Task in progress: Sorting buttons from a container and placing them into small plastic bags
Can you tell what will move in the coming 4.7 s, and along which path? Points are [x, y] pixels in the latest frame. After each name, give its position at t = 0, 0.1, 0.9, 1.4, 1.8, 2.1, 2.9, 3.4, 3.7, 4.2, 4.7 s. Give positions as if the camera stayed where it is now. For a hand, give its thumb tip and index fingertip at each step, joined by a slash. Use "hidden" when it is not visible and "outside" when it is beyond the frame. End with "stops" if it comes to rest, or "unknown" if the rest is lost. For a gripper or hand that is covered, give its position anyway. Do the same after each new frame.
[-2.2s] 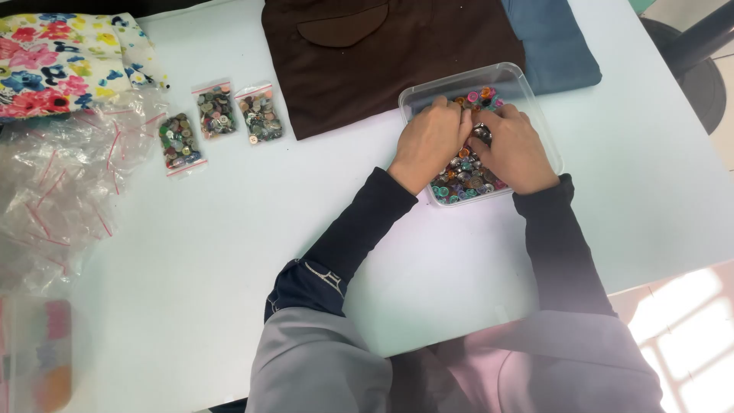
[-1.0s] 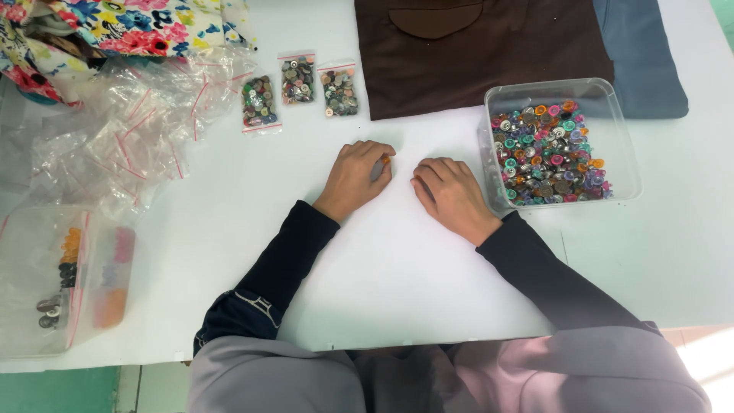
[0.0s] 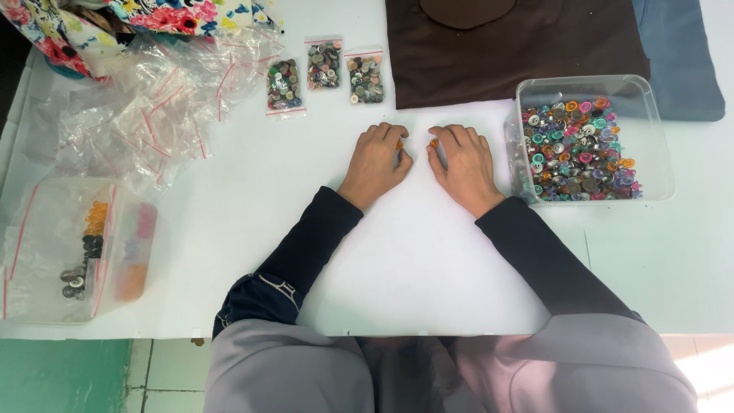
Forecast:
orange button: hidden hidden hidden hidden hidden [560, 95] [325, 137] [324, 143] stops
left hand: [402, 150]/[406, 136] [406, 155]/[407, 136] [531, 146]/[544, 150] [531, 139]/[534, 142] [563, 131]/[555, 125] [572, 97]/[581, 80] [329, 139]/[323, 135] [325, 146]/[323, 138] [326, 149]/[322, 143] [323, 149]/[319, 139] [318, 152]/[318, 144]
right hand: [430, 147]/[432, 132] [430, 150]/[433, 131] [571, 157]/[569, 144] [564, 138]/[561, 130] [577, 110]/[569, 120] [596, 89]/[584, 82] [381, 181]/[388, 177] [342, 144]/[346, 139] [347, 146]/[350, 139] [362, 147]/[358, 134] [397, 146]/[390, 138]

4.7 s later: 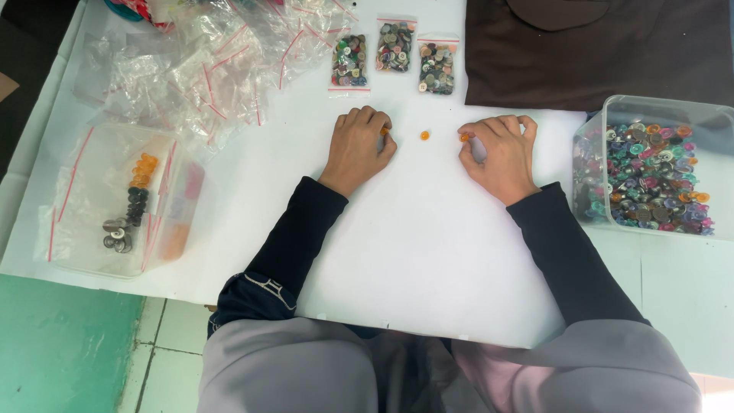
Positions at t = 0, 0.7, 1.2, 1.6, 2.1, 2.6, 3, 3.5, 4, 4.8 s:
orange button: hidden hidden hidden hidden hidden hidden hidden [666, 123] [665, 125] [686, 115]
orange button: hidden hidden hidden hidden hidden [704, 123] [707, 121] [686, 134] [690, 128] hidden
left hand: [385, 137]/[387, 129] [382, 137]/[386, 126] [388, 135]/[387, 123] [482, 193]/[490, 168] [610, 173]/[646, 118] [610, 160]/[634, 139] [642, 155]/[681, 117] [633, 155]/[676, 122] [644, 161]/[672, 127] [687, 123]/[686, 120]
right hand: [469, 143]/[463, 134] [498, 152]/[493, 136] [500, 152]/[502, 134] [535, 174]/[538, 157] [630, 169]/[667, 122] [644, 172]/[658, 129] [677, 156]/[687, 121] [694, 144]/[681, 119] [696, 133]/[682, 124] [688, 132]/[688, 143]

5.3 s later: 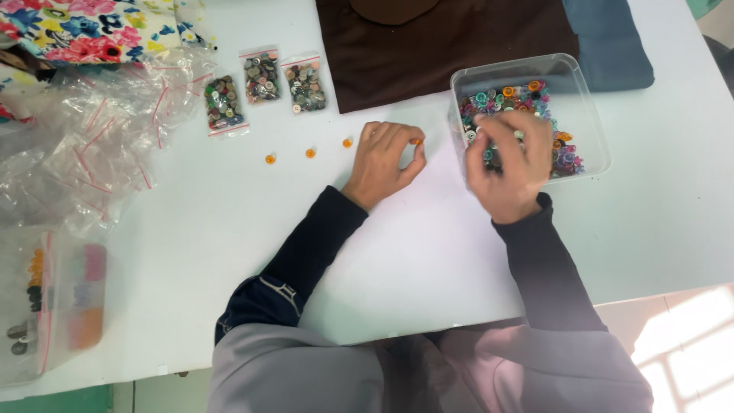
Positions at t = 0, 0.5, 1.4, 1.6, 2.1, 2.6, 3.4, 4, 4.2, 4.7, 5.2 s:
orange button: [415, 141] [349, 156] [350, 150] [350, 148] [350, 148] [350, 148] [350, 148] [350, 148] [350, 148] [350, 148] hidden
orange button: hidden hidden hidden hidden hidden hidden [509, 110] [404, 147] [371, 158] [294, 185] [281, 174]
orange button: hidden hidden hidden hidden [542, 81] [542, 81] [542, 81] [540, 78] [484, 115] [349, 205] [315, 162]
left hand: [422, 146]/[425, 136] [349, 162]/[350, 151] [378, 153]/[370, 132] [479, 145]/[480, 114] [489, 148]/[492, 126] [486, 132]/[503, 112] [506, 121]/[517, 104] [510, 112]/[517, 97] [456, 127]/[462, 118] [298, 190]/[296, 182] [280, 178]/[278, 164]
right hand: [483, 129]/[475, 118] [392, 164]/[395, 136] [411, 158]/[409, 145] [501, 110]/[492, 95] [505, 143]/[506, 114] [526, 111]/[509, 104] [514, 119]/[508, 98] [541, 87]/[547, 81] [514, 97]/[517, 98] [344, 205]/[348, 200] [311, 166]/[314, 154]

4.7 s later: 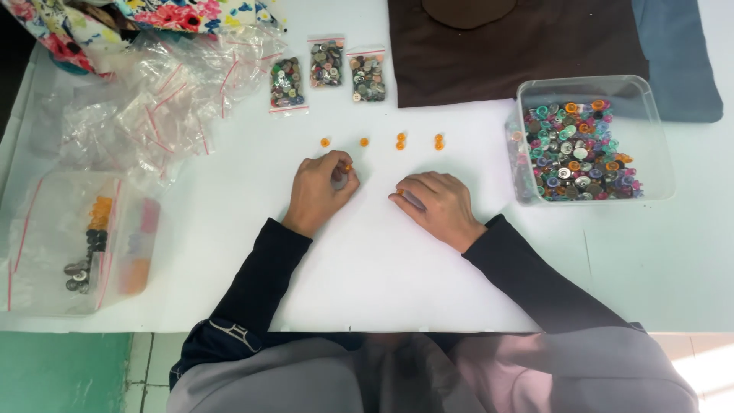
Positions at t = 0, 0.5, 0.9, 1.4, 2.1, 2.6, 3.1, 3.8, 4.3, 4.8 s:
orange button: [325, 142] [325, 142] [325, 142] [343, 141] [356, 138] stops
orange button: [364, 142] [364, 142] [367, 143] [372, 140] stops
orange button: [347, 168] [334, 156] [329, 151] [343, 146] [355, 143] stops
orange button: [400, 193] [371, 149] [367, 148] [374, 145] [381, 144] stops
left hand: [349, 173]/[349, 166] [332, 160]/[332, 146] [328, 163]/[322, 130] [339, 152]/[342, 134] [357, 143]/[351, 135] [359, 146]/[349, 129] [358, 151]/[348, 133] [356, 157]/[348, 134] [451, 163]/[452, 135] [555, 173]/[553, 137]
right hand: [395, 192]/[400, 189] [364, 152]/[369, 141] [366, 150]/[362, 138] [373, 147]/[369, 137] [376, 144]/[377, 136] [377, 145]/[376, 132] [378, 156]/[381, 137] [398, 148]/[398, 137] [459, 167]/[454, 153] [561, 167]/[570, 127]

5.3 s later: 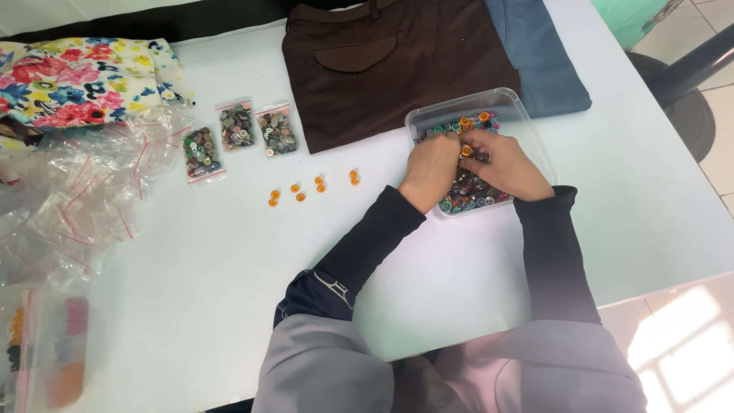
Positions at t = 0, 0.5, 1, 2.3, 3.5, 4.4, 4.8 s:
orange button: hidden hidden hidden [311, 206] [239, 209] stops
orange button: [466, 150] [468, 144] [476, 138] hidden [249, 201] stops
left hand: [445, 155]/[444, 151] [443, 145]/[448, 139] [448, 149]/[456, 148] [311, 211]/[313, 205] [228, 216]/[222, 205] [116, 252]/[77, 236] [139, 252]/[108, 236]
right hand: [457, 162]/[457, 139] [465, 149]/[464, 135] [474, 140]/[468, 133] [357, 233]/[350, 233] [238, 209]/[220, 198] [114, 235]/[78, 205] [136, 232]/[117, 216]

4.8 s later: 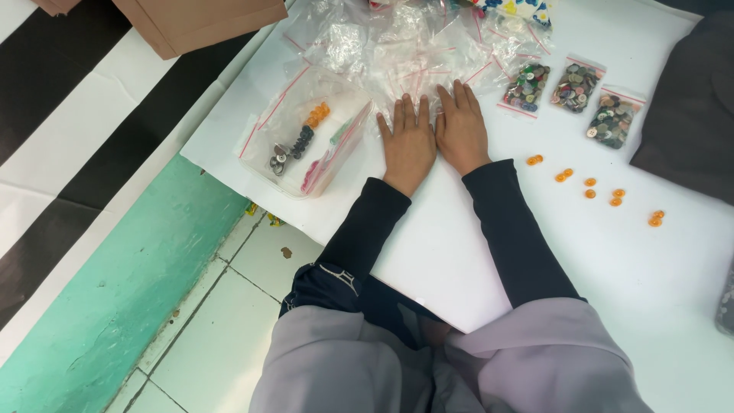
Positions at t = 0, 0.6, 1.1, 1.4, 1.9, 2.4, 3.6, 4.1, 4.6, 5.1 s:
orange button: [531, 161] [531, 161] [531, 161] hidden hidden hidden hidden [614, 173] [581, 198] [551, 220]
orange button: [538, 158] [538, 158] [538, 158] [538, 158] hidden hidden hidden [609, 177] [577, 197] [548, 215]
small clear zip bag: hidden [469, 130] [472, 134] [499, 138] [581, 161] [585, 165] [532, 141] [545, 164] [567, 182] [573, 191]
left hand: [428, 127]/[424, 97] [453, 162]/[450, 127] [457, 159]/[455, 121] [483, 171]/[504, 139] [560, 191]/[598, 171] [597, 188]/[621, 137] [529, 104]/[565, 110] [559, 130]/[590, 143] [586, 159]/[595, 182] [588, 159]/[603, 177]
right hand: [442, 111]/[439, 87] [464, 147]/[467, 126] [467, 162]/[479, 118] [510, 152]/[512, 131] [618, 170]/[596, 171] [617, 169]/[598, 175] [549, 176]/[543, 161] [612, 169]/[622, 157] [620, 179]/[621, 157] [625, 183]/[610, 180]

